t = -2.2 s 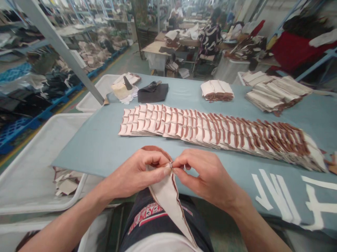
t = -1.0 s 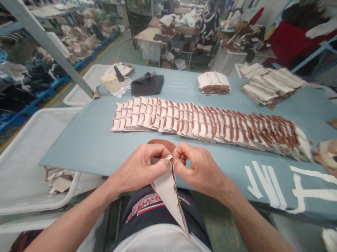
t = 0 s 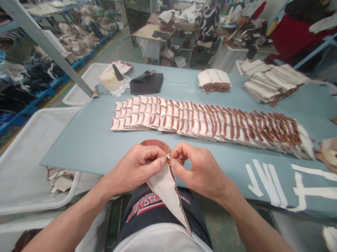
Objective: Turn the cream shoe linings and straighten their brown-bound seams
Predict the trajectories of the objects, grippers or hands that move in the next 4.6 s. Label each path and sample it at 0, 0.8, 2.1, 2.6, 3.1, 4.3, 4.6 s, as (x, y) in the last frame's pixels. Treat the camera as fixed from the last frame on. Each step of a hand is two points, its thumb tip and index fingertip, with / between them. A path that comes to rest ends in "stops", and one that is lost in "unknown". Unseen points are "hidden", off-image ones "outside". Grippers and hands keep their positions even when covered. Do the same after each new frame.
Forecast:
cream shoe lining with brown seams: (166, 185) (166, 185) (167, 189) (162, 176) (161, 161) (169, 170) (167, 171)
left hand: (165, 160)/(163, 172) (165, 162)/(163, 173) (168, 176)/(169, 184) (160, 156)/(152, 170) (164, 152)/(165, 164) (170, 160)/(169, 163) (167, 161)/(165, 170)
right hand: (174, 161)/(174, 163) (173, 160)/(175, 166) (178, 163)/(174, 165) (167, 168)/(167, 168) (168, 157)/(171, 160) (177, 164)/(173, 164) (174, 165)/(173, 158)

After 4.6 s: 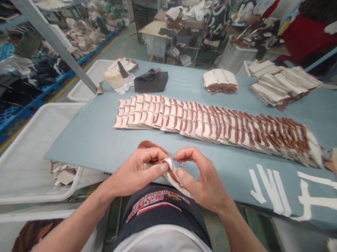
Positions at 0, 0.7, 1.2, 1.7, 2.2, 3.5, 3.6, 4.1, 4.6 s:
cream shoe lining with brown seams: (170, 174) (163, 189) (160, 185) (165, 183) (161, 180) (165, 181) (165, 181) (167, 181) (170, 184)
left hand: (170, 165)/(168, 173) (158, 165)/(151, 175) (159, 162)/(150, 174) (153, 164)/(159, 170) (152, 159)/(153, 167) (159, 163)/(156, 174) (161, 162)/(156, 173) (166, 165)/(160, 173) (164, 171)/(156, 181)
right hand: (177, 168)/(176, 161) (152, 182)/(172, 172) (155, 179)/(168, 174) (165, 167)/(172, 166) (161, 163)/(166, 166) (175, 171)/(172, 176) (175, 173)/(172, 178) (174, 170)/(171, 175) (176, 174)/(174, 183)

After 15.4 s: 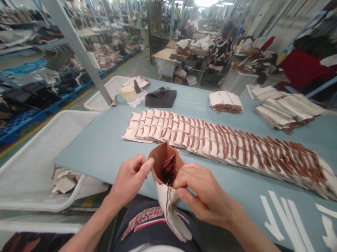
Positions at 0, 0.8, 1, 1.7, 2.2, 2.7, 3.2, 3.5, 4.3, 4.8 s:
cream shoe lining with brown seams: (168, 190) (193, 176) (189, 181) (189, 199) (188, 203) (187, 207) (186, 212) (186, 212) (182, 211) (185, 205)
left hand: (153, 161)/(148, 175) (185, 161)/(179, 170) (183, 171)/(176, 178) (190, 191)/(177, 192) (191, 190)/(177, 193) (186, 192)/(175, 195) (186, 194)/(172, 200) (186, 199)/(174, 202) (180, 199)/(171, 199) (180, 194)/(172, 194)
right hand: (175, 187)/(177, 198) (190, 154)/(186, 154) (184, 170)/(193, 173) (188, 188)/(197, 191) (186, 187)/(194, 191) (189, 193)/(189, 192) (188, 195)/(189, 197) (187, 197)/(190, 200) (184, 195)/(188, 200) (185, 189)/(188, 193)

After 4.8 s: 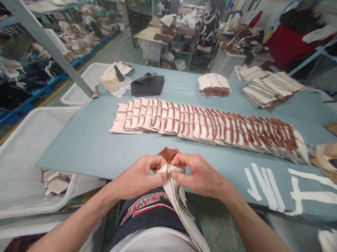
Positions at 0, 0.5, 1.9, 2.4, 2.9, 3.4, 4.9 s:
cream shoe lining with brown seams: (174, 188) (176, 178) (183, 183) (180, 173) (178, 176) (177, 170) (176, 159)
left hand: (168, 179)/(161, 180) (174, 165)/(165, 172) (175, 164)/(171, 176) (175, 161)/(174, 173) (174, 163)/(173, 172) (174, 157)/(173, 170) (175, 143)/(174, 157)
right hand: (174, 173)/(177, 176) (179, 162)/(181, 171) (177, 166)/(182, 171) (185, 165)/(180, 166) (184, 164)/(180, 172) (180, 164)/(178, 167) (183, 147)/(184, 156)

